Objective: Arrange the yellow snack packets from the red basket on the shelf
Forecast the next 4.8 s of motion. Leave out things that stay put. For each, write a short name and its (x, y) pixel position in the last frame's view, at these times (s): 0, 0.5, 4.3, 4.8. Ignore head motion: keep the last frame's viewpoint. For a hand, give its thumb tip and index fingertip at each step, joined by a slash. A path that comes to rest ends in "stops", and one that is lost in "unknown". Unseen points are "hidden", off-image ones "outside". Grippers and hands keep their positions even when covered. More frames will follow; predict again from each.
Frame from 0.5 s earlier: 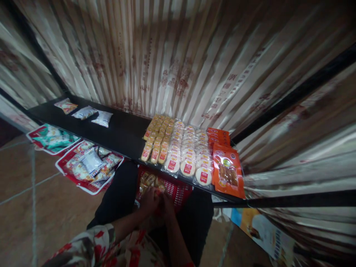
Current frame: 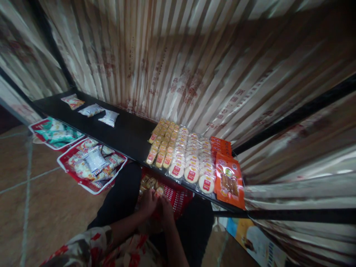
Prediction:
yellow snack packet with red label: (159, 192) (157, 183) (151, 139) (152, 140)
left hand: (153, 196)/(155, 194) (150, 189)/(152, 183) (144, 145)/(149, 142) (147, 144)/(149, 141)
right hand: (160, 197)/(160, 195) (155, 188)/(157, 184) unknown

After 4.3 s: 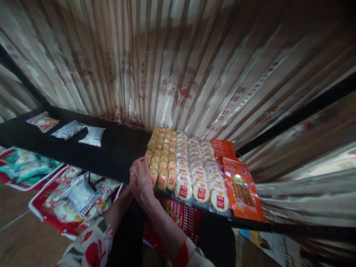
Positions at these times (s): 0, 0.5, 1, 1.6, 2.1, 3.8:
left hand: (140, 166)/(145, 160) (143, 163)/(145, 158) (145, 162)/(146, 158) (144, 163)/(146, 158) (145, 163)/(146, 158) (147, 182)/(150, 178)

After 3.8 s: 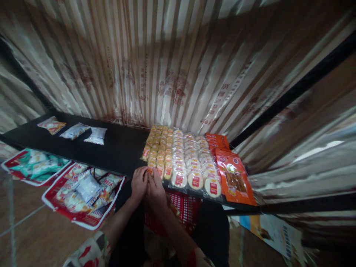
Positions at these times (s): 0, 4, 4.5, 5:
left hand: (146, 173)/(149, 169) (165, 210)/(163, 209) (163, 214)/(164, 213) (163, 219)/(165, 211)
right hand: (150, 183)/(148, 173) (165, 211)/(163, 203) stops

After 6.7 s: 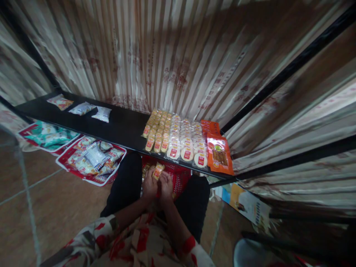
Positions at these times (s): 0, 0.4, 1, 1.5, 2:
yellow snack packet with red label: (157, 172) (155, 165) (145, 150) (140, 139) (142, 135)
left hand: (153, 178)/(156, 170) (151, 172)/(152, 165) (143, 157)/(142, 150) (139, 144)/(137, 140) (140, 140)/(139, 136)

